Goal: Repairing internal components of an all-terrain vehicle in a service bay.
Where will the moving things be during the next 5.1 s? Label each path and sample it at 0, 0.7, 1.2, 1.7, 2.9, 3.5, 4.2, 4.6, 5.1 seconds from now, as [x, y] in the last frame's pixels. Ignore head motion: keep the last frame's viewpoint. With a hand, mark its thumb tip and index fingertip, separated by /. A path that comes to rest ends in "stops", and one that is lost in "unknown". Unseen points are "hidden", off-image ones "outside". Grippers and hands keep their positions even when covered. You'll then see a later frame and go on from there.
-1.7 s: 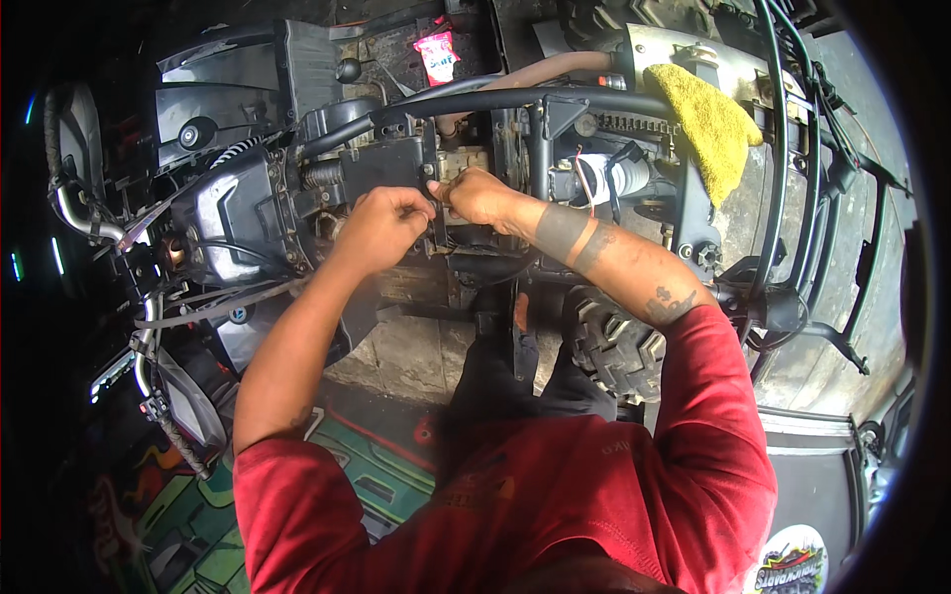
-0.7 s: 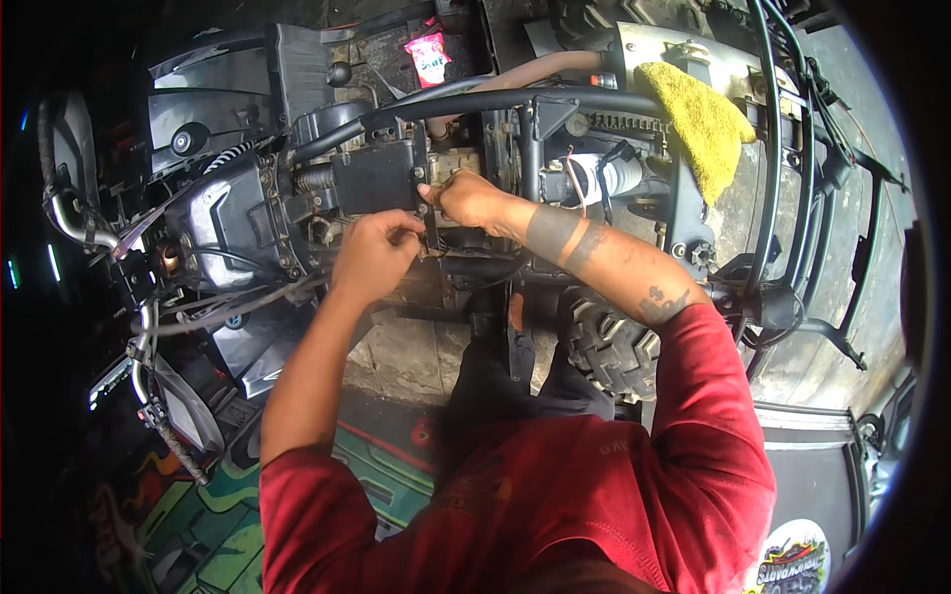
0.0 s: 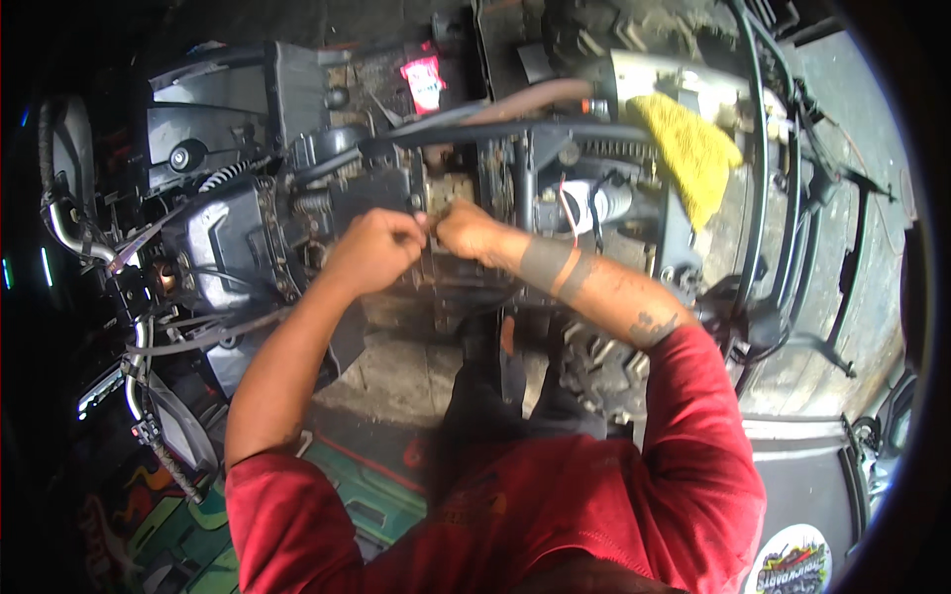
long chrome socket wrench: hidden [490, 322] [459, 332] [432, 341] hidden hidden [524, 289] [389, 349] hidden
left hand: [411, 239]/[418, 237] [402, 218]/[416, 229] [428, 228]/[423, 222] [421, 228]/[419, 231] [407, 263]/[407, 248] [414, 253]/[414, 238] [413, 212]/[428, 210] [404, 242]/[401, 244] [403, 246]/[392, 241]

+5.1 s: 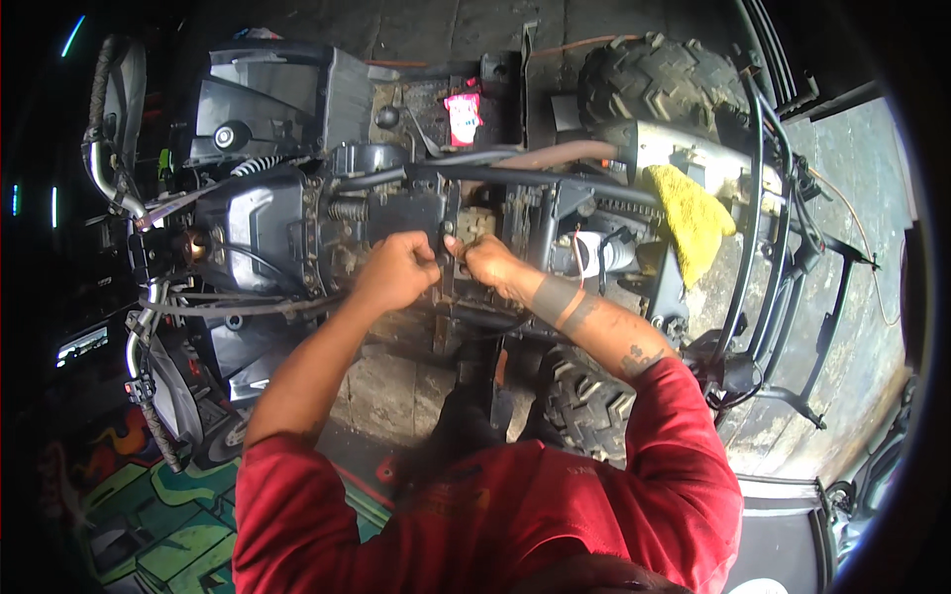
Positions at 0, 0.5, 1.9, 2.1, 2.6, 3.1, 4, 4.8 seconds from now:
left hand: [434, 268]/[424, 262] [442, 267]/[446, 260] [448, 279]/[449, 272] [445, 277]/[443, 272] [430, 245]/[430, 241] [454, 258]/[451, 256] [433, 263]/[431, 260] [430, 256]/[437, 265]

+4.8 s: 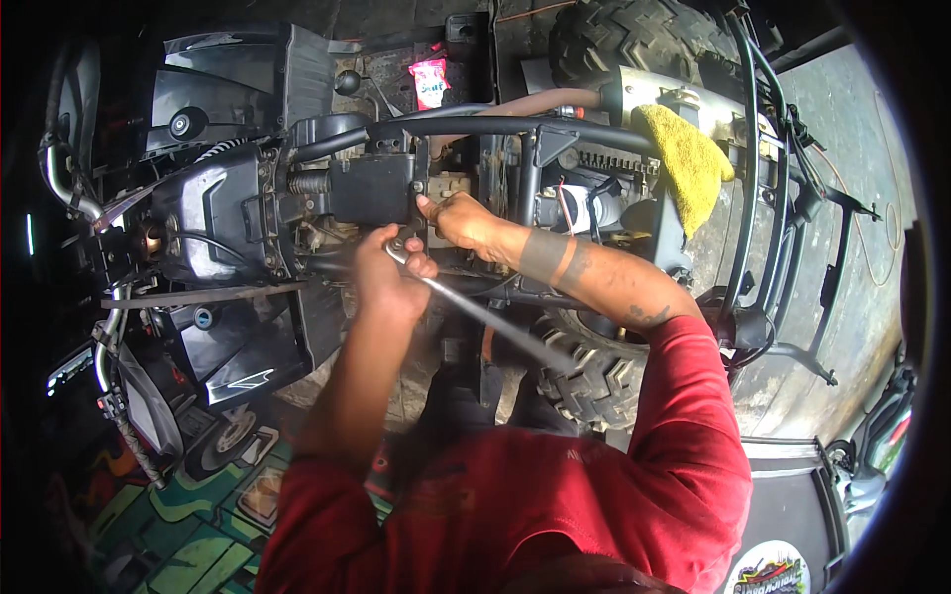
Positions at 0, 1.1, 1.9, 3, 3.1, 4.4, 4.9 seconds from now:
long chrome socket wrench: [483, 313] hidden hidden [465, 329] [464, 331] hidden hidden
left hand: [390, 221]/[398, 230] [413, 228]/[410, 222] [394, 223]/[393, 219] [382, 220]/[394, 223] [380, 221]/[393, 223] [462, 305]/[459, 287] [423, 225]/[418, 209]

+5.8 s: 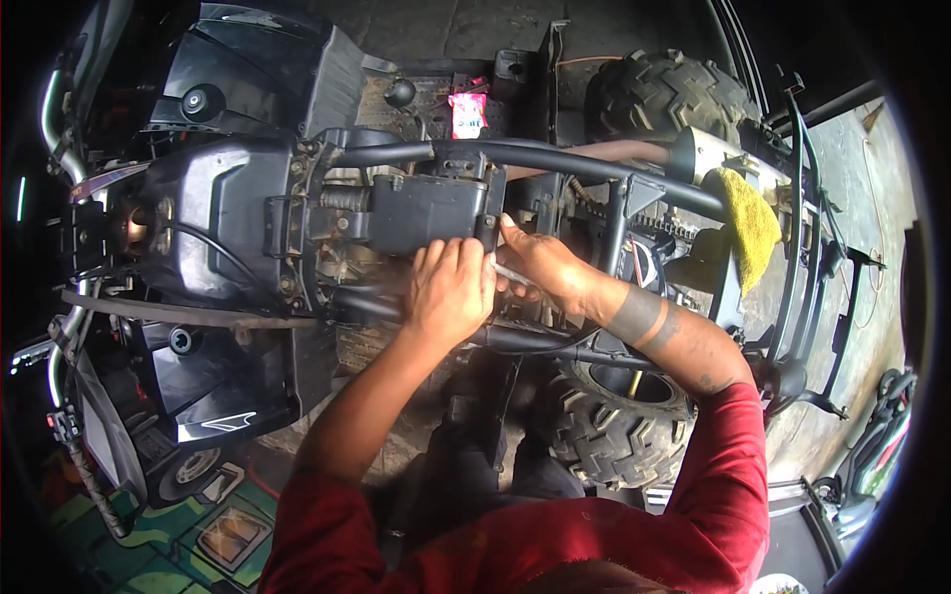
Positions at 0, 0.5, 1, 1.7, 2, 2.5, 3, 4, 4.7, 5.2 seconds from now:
small silver spanner: [507, 273] [508, 269] [520, 268] [529, 266] [513, 273] [494, 236] [499, 231] [496, 260] [486, 256] [481, 263]
left hand: [489, 258]/[476, 255] [492, 262]/[478, 257] [494, 256]/[481, 245] [502, 258]/[493, 251] [485, 259]/[483, 254] [475, 250]/[476, 245] [476, 254]/[471, 249] [483, 251]/[473, 249] [458, 243]/[457, 237] [463, 253]/[461, 246]
right hand: [504, 215]/[493, 264] [510, 203]/[503, 263] [510, 202]/[503, 258] [520, 216]/[507, 247] [507, 250]/[498, 257] [499, 221]/[497, 229] [513, 207]/[508, 215] [490, 241]/[492, 250] [485, 234]/[490, 257] [492, 239]/[496, 256]

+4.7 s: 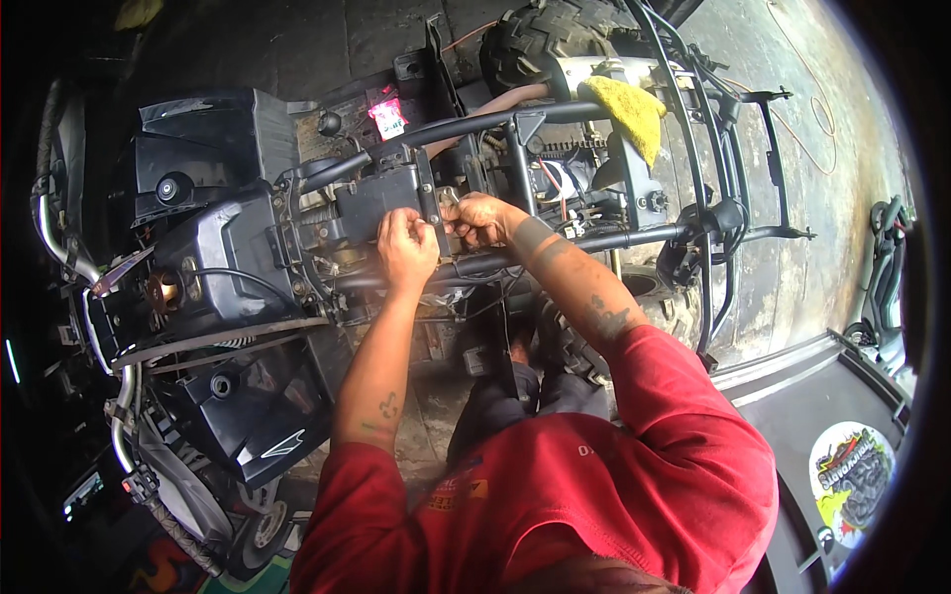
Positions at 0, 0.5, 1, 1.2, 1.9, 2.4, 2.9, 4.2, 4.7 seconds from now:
left hand: [417, 218]/[414, 214] [424, 225]/[421, 220] [423, 219]/[420, 215] [426, 219]/[422, 216] [434, 213]/[430, 209] [453, 212]/[444, 210] [455, 211]/[448, 209] stops
right hand: [438, 206]/[448, 222] [444, 207]/[451, 219] [440, 205]/[456, 225] [442, 209]/[457, 226] [457, 206]/[464, 218] [463, 203]/[460, 210] [465, 198]/[460, 205] [477, 200]/[469, 205] [474, 203]/[463, 206]

